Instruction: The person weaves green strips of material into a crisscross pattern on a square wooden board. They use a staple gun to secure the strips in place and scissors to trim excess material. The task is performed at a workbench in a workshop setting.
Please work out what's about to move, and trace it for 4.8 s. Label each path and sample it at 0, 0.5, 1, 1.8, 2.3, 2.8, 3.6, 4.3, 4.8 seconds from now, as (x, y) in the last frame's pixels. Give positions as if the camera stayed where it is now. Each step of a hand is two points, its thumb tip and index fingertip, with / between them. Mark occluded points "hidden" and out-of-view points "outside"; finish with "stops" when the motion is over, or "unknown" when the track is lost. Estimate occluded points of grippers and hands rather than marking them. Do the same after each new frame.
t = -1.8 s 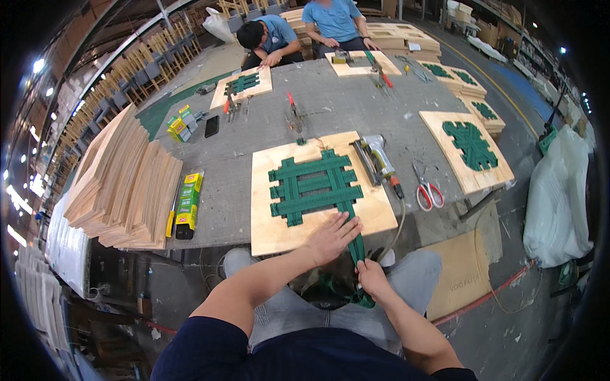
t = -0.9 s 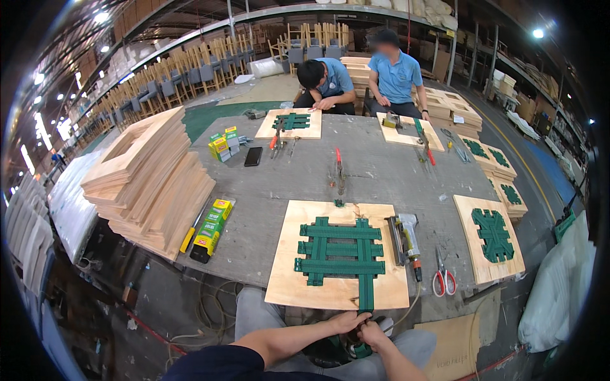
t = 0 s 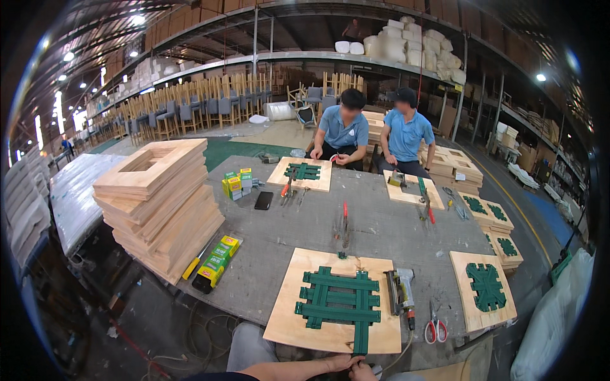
pneumatic staple gun: (402, 291) (402, 291) (402, 291) (402, 291) (402, 291) (406, 290) (440, 307) (389, 341) (379, 336)
long green webbing strip: (361, 343) (365, 343) (368, 342) (367, 343) (372, 346) (366, 346) (369, 344) (369, 348) (371, 351)
left hand: (368, 357)/(367, 351) (372, 355)/(371, 350) (374, 356)/(373, 350) (374, 354)/(372, 349) (378, 351)/(376, 347) (376, 337)/(373, 334) (374, 332)/(372, 328) (373, 346)/(371, 340) (371, 350)/(368, 344)
right hand: (352, 359)/(346, 366) (366, 352)/(370, 346) (364, 274)/(366, 221) (390, 289)/(397, 258) (439, 300)/(440, 300) (405, 294)/(414, 296) (450, 299)/(453, 296) (397, 345)/(398, 341) (382, 339)/(382, 345)

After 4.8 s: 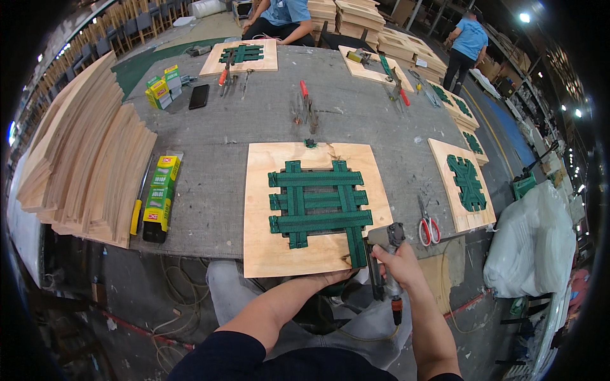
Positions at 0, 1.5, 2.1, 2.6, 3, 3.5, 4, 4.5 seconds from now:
pneumatic staple gun: (386, 257) (371, 285) (400, 296) (404, 296) (406, 294) (405, 291) (410, 281) (390, 263)
long green webbing strip: (357, 256) (359, 253) (357, 250) (357, 261) (349, 259) (341, 249) (339, 259) (344, 261)
left hand: (358, 256)/(352, 247) (365, 259)/(359, 250) (362, 265)/(357, 267) (360, 276)/(362, 276) (358, 240)/(361, 244) (348, 215)/(351, 222) (350, 203)/(354, 211) (355, 208)/(359, 218)
right hand: (374, 248)/(375, 254) (366, 256)/(368, 256) (376, 257)/(382, 253) (375, 259)/(382, 253) (375, 259)/(382, 251) (375, 259)/(383, 251) (379, 253)/(381, 252) (368, 246)/(370, 248)

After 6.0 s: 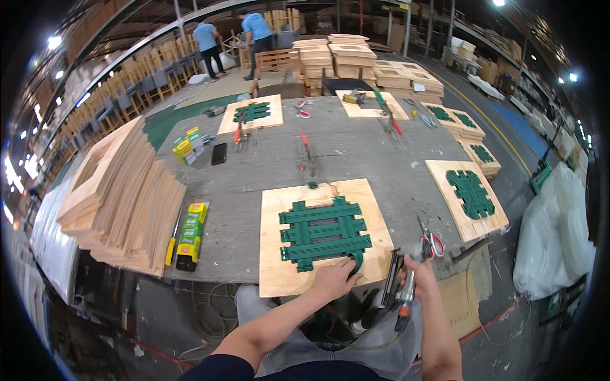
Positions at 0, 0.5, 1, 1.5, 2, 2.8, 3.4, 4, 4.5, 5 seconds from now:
pneumatic staple gun: (404, 278) (407, 223) stops
red and white handled scissors: (430, 240) (430, 240) (430, 240) (444, 239) (445, 270) (388, 259) (404, 238) (447, 235) stops
long green webbing strip: (356, 267) (358, 263) (358, 261) (362, 261) (362, 256) (351, 279) (339, 274) (334, 285) (343, 297) (321, 290)
left hand: (362, 273)/(353, 269) (358, 276)/(352, 273) (360, 273)/(352, 272) (361, 272)/(357, 267) (360, 262)/(349, 267) (352, 236)/(353, 249) (324, 238)/(330, 247) (306, 254)/(317, 243) (318, 314)/(332, 287) (312, 264)/(325, 258)
right hand: (404, 255)/(406, 258) (401, 205)/(402, 213) (424, 237)/(428, 228) (440, 245)/(447, 231) (434, 271)/(438, 262) (385, 268)/(383, 254) (402, 245)/(407, 232) (345, 298)/(341, 280) (361, 308)/(351, 306) (328, 314)/(325, 312)

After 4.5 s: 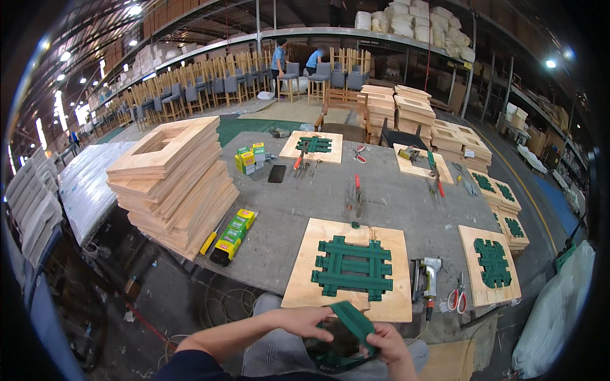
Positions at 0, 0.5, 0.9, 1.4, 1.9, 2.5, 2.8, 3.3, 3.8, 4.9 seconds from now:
long green webbing strip: (356, 324) (339, 314) (335, 311) (352, 304) (351, 280) (360, 266) (354, 273) (357, 282) (358, 292) (356, 289)
left hand: (331, 332)/(351, 313) (340, 289)/(351, 288) (329, 275)/(330, 277) (356, 264)/(354, 263) (357, 272)/(353, 269) (355, 260)/(350, 262) (354, 234)/(354, 237) (359, 243)/(356, 242) (359, 241)/(358, 246) (350, 245)/(350, 241)
right hand: (369, 338)/(360, 335) (337, 338)/(335, 336) (339, 348)/(340, 347) (353, 343)/(358, 337) (358, 277)/(353, 275) (366, 264)/(356, 266) (347, 288)/(345, 285) (346, 306)/(345, 301) (370, 251)/(371, 247) (363, 244)/(363, 243)

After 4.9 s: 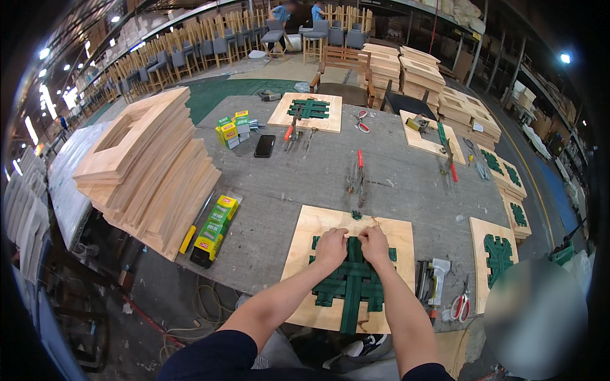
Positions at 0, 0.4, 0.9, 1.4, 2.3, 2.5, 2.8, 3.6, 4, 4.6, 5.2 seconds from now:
pneumatic staple gun: (434, 282) (434, 282) (434, 282) (431, 283) (412, 294) (391, 269) (380, 252) (376, 252) stops
long green webbing strip: (353, 291) (352, 295) (354, 297) (354, 295) (357, 297) (356, 299) stops
left hand: (348, 240)/(348, 235) (357, 256)/(356, 238) (359, 256)/(358, 238) (358, 254)/(357, 236) (360, 252)/(360, 235) (361, 253)/(360, 236) (362, 253)/(361, 236) (361, 252)/(361, 237) (357, 251)/(358, 241) (356, 255)/(355, 247) (355, 254)/(354, 247)
right hand: (362, 237)/(363, 236) (361, 234)/(362, 234) (429, 253)/(431, 251) (429, 281)/(440, 278) (420, 270)/(418, 270) (390, 248)/(390, 252) (373, 231)/(375, 237) (367, 232)/(370, 236) (364, 231)/(367, 235) stops

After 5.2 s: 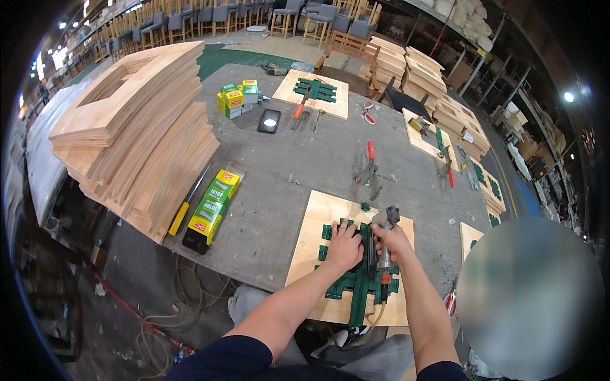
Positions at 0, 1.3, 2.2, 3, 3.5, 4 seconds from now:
pneumatic staple gun: (383, 244) (437, 283) stops
long green webbing strip: (359, 295) (352, 300) (355, 311) (352, 319) (349, 322) (347, 325)
left hand: (361, 245)/(360, 238) (352, 329)/(350, 330) (331, 333)/(347, 320) (338, 317)/(365, 305) (338, 315)/(362, 307) (337, 317)/(363, 311)
right hand: (373, 226)/(375, 229) (432, 293)/(430, 292) (348, 317)/(338, 324) (350, 328)/(340, 334) (348, 332)/(339, 338) (341, 333)/(334, 341)

